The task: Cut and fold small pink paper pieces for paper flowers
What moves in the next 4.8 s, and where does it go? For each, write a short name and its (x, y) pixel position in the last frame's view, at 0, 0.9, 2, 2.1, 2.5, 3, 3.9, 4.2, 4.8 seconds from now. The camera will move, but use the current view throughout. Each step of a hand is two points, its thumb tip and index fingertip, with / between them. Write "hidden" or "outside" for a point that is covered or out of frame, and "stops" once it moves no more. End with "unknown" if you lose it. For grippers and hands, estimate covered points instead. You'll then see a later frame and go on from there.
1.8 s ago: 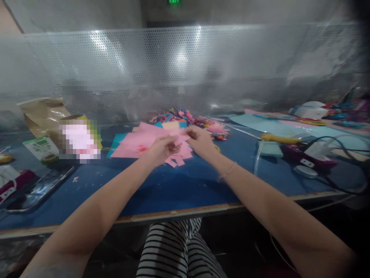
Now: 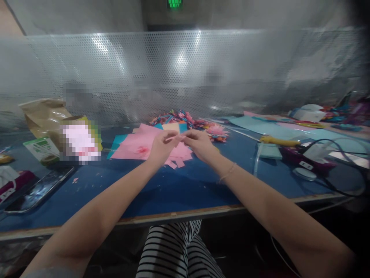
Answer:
left hand: (181, 138)/(179, 135) (179, 137)/(179, 136) (179, 138)/(179, 135) (179, 138)/(179, 135) (178, 138)/(180, 136) (178, 137)/(179, 137) (178, 136)/(179, 137) (176, 135)/(175, 137) (182, 142)/(181, 145)

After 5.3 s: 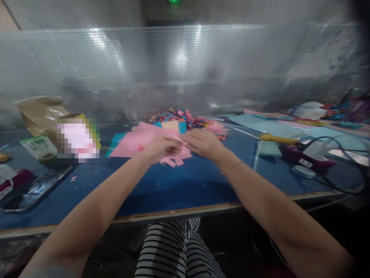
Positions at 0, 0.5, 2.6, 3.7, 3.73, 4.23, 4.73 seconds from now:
small pink paper piece: (182, 141) (181, 144) (160, 133) (164, 133) stops
left hand: (183, 145)/(183, 145) (181, 148)/(181, 147) (160, 130)/(159, 131) (164, 129)/(163, 132) stops
right hand: (186, 144)/(180, 142) (184, 147)/(183, 147) (199, 128)/(185, 146) (199, 130)/(190, 149) (199, 130)/(190, 149) (201, 130)/(189, 148) (202, 130)/(190, 149)

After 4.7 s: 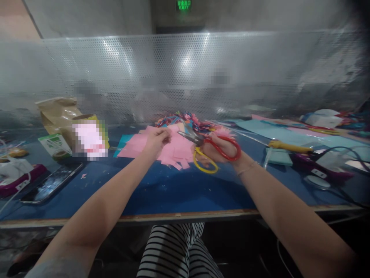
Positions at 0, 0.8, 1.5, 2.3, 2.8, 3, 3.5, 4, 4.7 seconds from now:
small pink paper piece: (171, 134) (170, 133) (172, 133) (172, 134) (171, 137) (173, 138) (182, 141) stops
scissors with red and yellow handles: (206, 148) (210, 147) hidden (210, 147) (208, 148) (220, 150) stops
left hand: (171, 131)/(171, 132) (168, 131)/(168, 132) (170, 132)/(168, 134) (172, 133)/(171, 135) (171, 135)/(170, 136) (174, 138)/(173, 136) (181, 145)/(181, 143) (184, 143)/(181, 144) (180, 141)/(180, 140)

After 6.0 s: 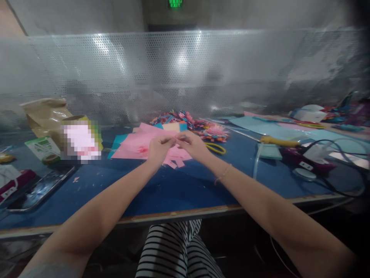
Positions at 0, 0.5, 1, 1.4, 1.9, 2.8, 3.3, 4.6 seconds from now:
right hand: (176, 141)/(177, 139) (177, 144)/(178, 145) (175, 143)/(176, 141) (176, 142)/(177, 145) (178, 144)/(180, 147) (183, 140)/(177, 139) (180, 141)/(179, 142) (179, 140)/(179, 143)

